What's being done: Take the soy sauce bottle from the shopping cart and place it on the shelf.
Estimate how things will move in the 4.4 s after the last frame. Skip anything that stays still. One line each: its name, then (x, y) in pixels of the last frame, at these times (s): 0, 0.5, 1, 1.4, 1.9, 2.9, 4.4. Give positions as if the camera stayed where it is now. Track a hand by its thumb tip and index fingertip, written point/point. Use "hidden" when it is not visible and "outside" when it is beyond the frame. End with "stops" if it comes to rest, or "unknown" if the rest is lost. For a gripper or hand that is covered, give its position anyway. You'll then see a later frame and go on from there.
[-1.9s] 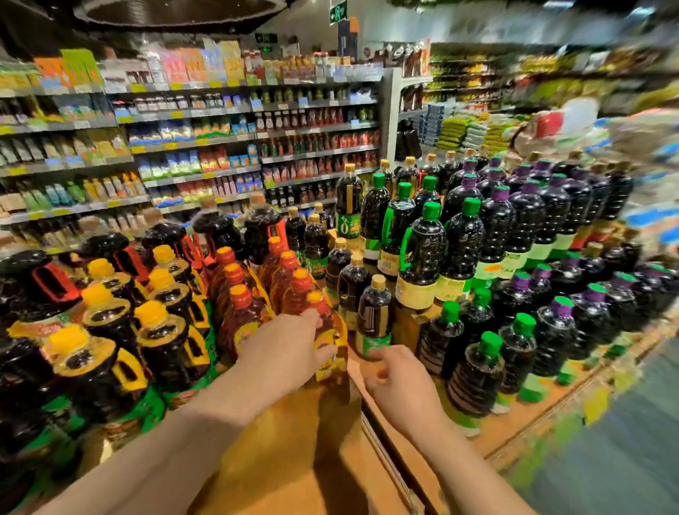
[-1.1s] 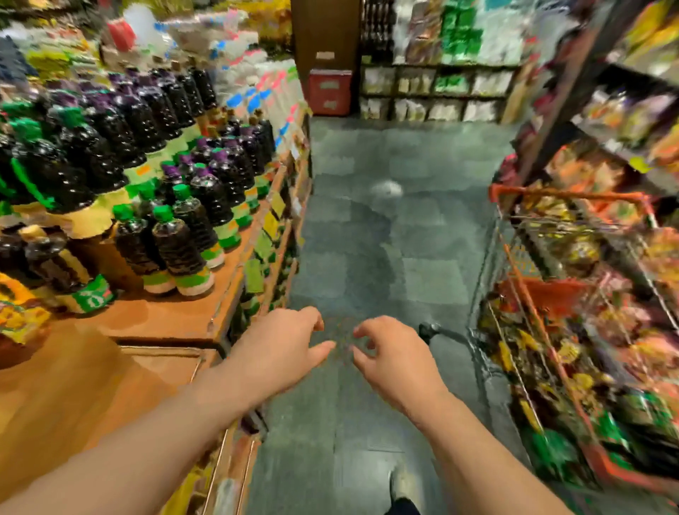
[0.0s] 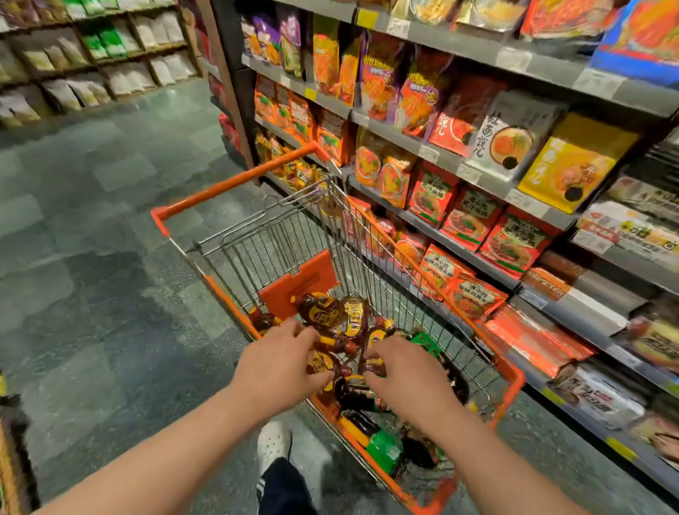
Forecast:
amber bottle with red cap and yellow handle: (267, 323) (267, 323) (267, 323) (274, 325) (281, 321) (212, 216) hidden
left hand: (339, 370)/(321, 334) (281, 297)/(290, 273) (268, 321)/(276, 311) (270, 312)/(274, 315) (269, 319)/(268, 315) (199, 204)/(189, 189) unknown
right hand: (360, 366)/(359, 347) (306, 299)/(309, 295) (298, 322)/(297, 318) (287, 327)/(285, 323) (297, 322)/(292, 319) (241, 221)/(247, 214) unknown

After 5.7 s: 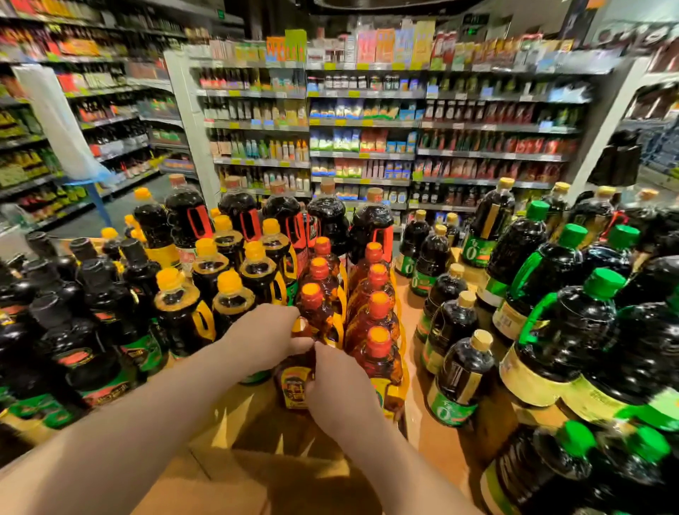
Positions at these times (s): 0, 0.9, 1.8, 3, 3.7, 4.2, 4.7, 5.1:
left hand: (315, 334)/(291, 327) outside unknown
right hand: (311, 366)/(314, 331) outside unknown

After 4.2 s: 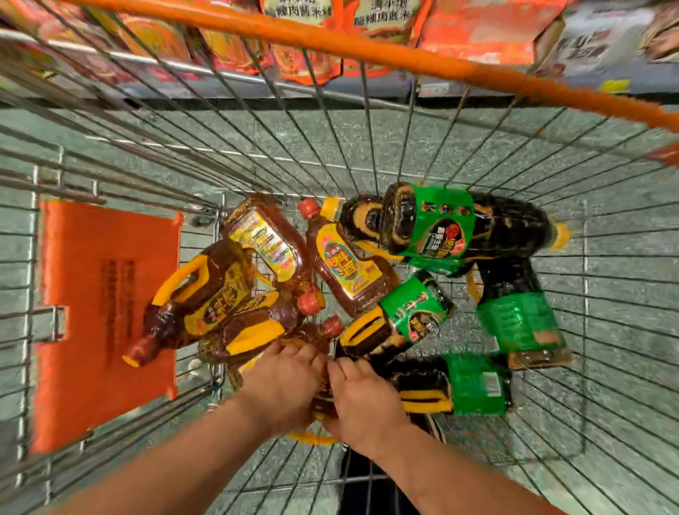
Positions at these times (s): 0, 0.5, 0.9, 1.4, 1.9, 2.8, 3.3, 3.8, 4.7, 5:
amber bottle with red cap and yellow handle: (320, 398) (313, 398) (193, 479) hidden hidden hidden hidden hidden hidden hidden
left hand: (318, 400)/(324, 351) (307, 408)/(300, 359) outside/(81, 387) unknown
right hand: (319, 423)/(327, 360) (335, 404)/(314, 345) (215, 502)/(353, 306) unknown

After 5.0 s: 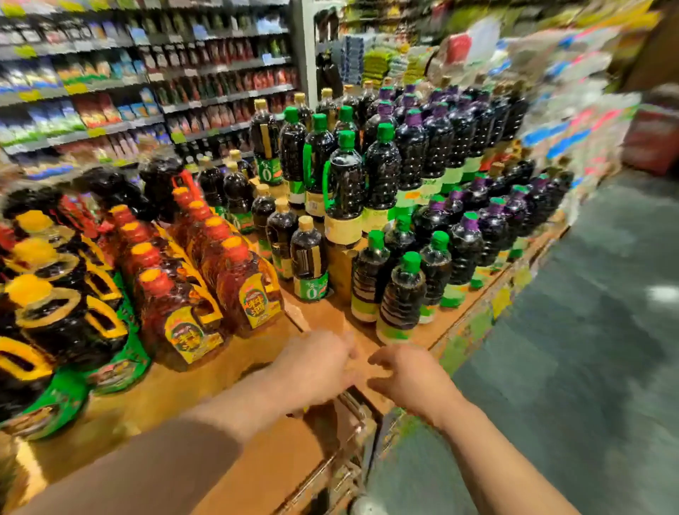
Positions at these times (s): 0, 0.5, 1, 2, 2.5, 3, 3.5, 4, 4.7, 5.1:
left hand: (374, 374)/(366, 354) outside unknown
right hand: (370, 383)/(371, 361) outside unknown

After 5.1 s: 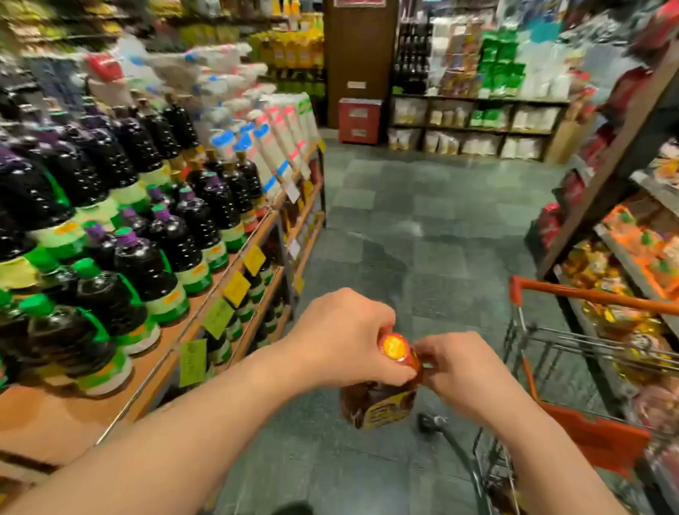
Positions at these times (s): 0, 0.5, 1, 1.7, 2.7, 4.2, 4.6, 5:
amber bottle with red cap and yellow handle: (380, 390) (54, 461) outside outside outside stops
left hand: (416, 371)/(373, 339) (11, 438)/outside outside outside (17, 485)/(7, 481) outside outside outside
right hand: (418, 369)/(408, 357) (62, 426)/(65, 413) outside outside (58, 506)/(70, 484) outside outside outside

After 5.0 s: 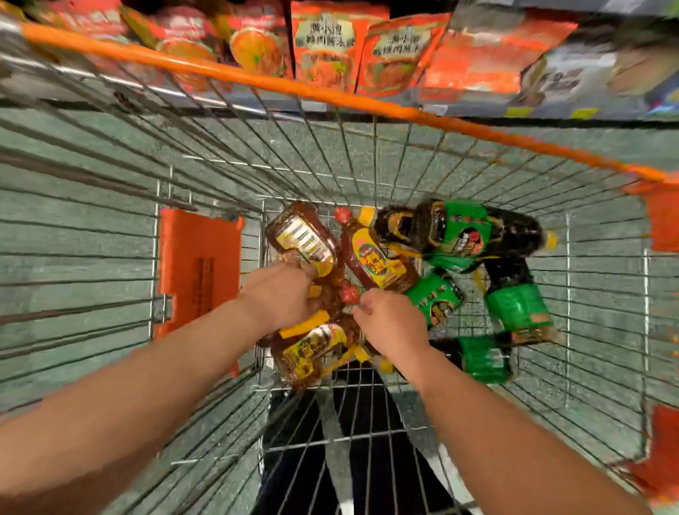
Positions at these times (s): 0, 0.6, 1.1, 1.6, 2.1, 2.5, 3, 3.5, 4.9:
amber bottle with red cap and yellow handle: (306, 315) (310, 319) (305, 320) outside hidden hidden hidden outside outside
left hand: (324, 294)/(312, 267) (311, 310)/(313, 278) (297, 365)/(315, 282) unknown
right hand: (352, 298)/(360, 294) (327, 283)/(347, 297) (282, 315)/(305, 292) unknown

